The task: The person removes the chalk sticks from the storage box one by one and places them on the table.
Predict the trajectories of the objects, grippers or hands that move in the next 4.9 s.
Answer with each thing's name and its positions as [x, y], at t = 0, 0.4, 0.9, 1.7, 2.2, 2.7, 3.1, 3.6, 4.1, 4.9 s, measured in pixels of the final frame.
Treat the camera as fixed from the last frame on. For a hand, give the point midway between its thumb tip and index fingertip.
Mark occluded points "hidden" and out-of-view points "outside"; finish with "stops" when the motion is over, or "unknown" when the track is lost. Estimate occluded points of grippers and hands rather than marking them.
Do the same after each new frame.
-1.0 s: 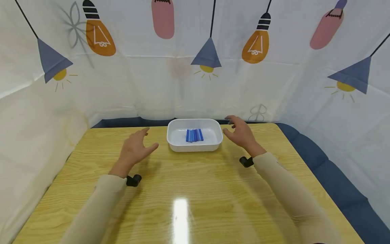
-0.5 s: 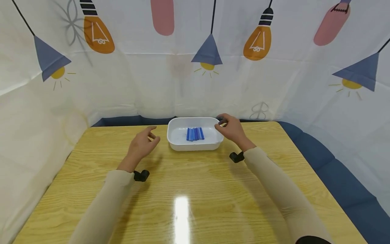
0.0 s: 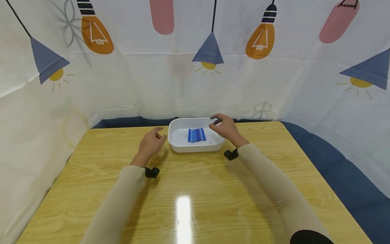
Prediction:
right hand: [211, 122] [208, 123] [205, 123] [201, 128] [202, 130] [202, 130] [203, 131] [203, 133] [203, 131] [201, 124]

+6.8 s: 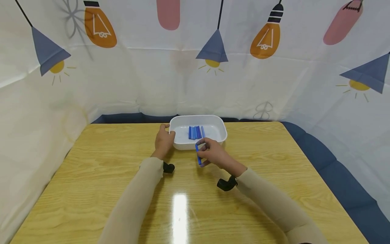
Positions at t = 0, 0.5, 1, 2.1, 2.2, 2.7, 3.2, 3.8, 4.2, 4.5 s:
blue chalk stick: [199, 155] [194, 167] [192, 168] stops
right hand: [197, 150] [192, 163] [191, 165] [193, 161] [194, 160] [197, 149] [201, 138] [202, 129] [202, 126] [202, 125]

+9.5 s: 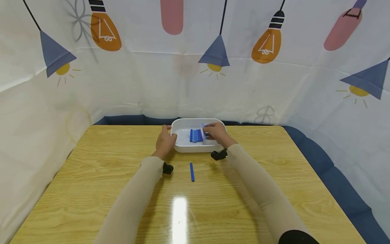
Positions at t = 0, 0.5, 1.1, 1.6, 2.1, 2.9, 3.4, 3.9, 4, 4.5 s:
pale lavender-blue chalk stick: [204, 133] [204, 136] [202, 151] [202, 162] [197, 170] stops
right hand: [204, 129] [204, 133] [202, 149] [202, 161] [196, 168] [197, 169] [194, 169] [191, 169] stops

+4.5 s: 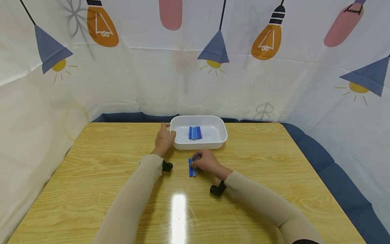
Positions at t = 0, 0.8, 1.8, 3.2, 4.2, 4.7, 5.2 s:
right hand: [191, 164] [191, 156] [196, 134] [199, 124] [199, 129] stops

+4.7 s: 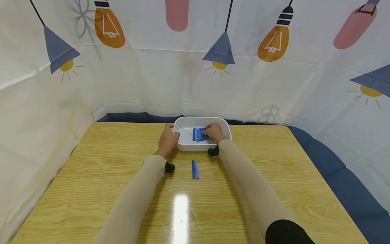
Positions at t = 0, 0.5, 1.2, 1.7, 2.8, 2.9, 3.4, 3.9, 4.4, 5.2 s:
right hand: [204, 133] [204, 133] [205, 133] [206, 133] [206, 133] [206, 132] [205, 129] [205, 125] stops

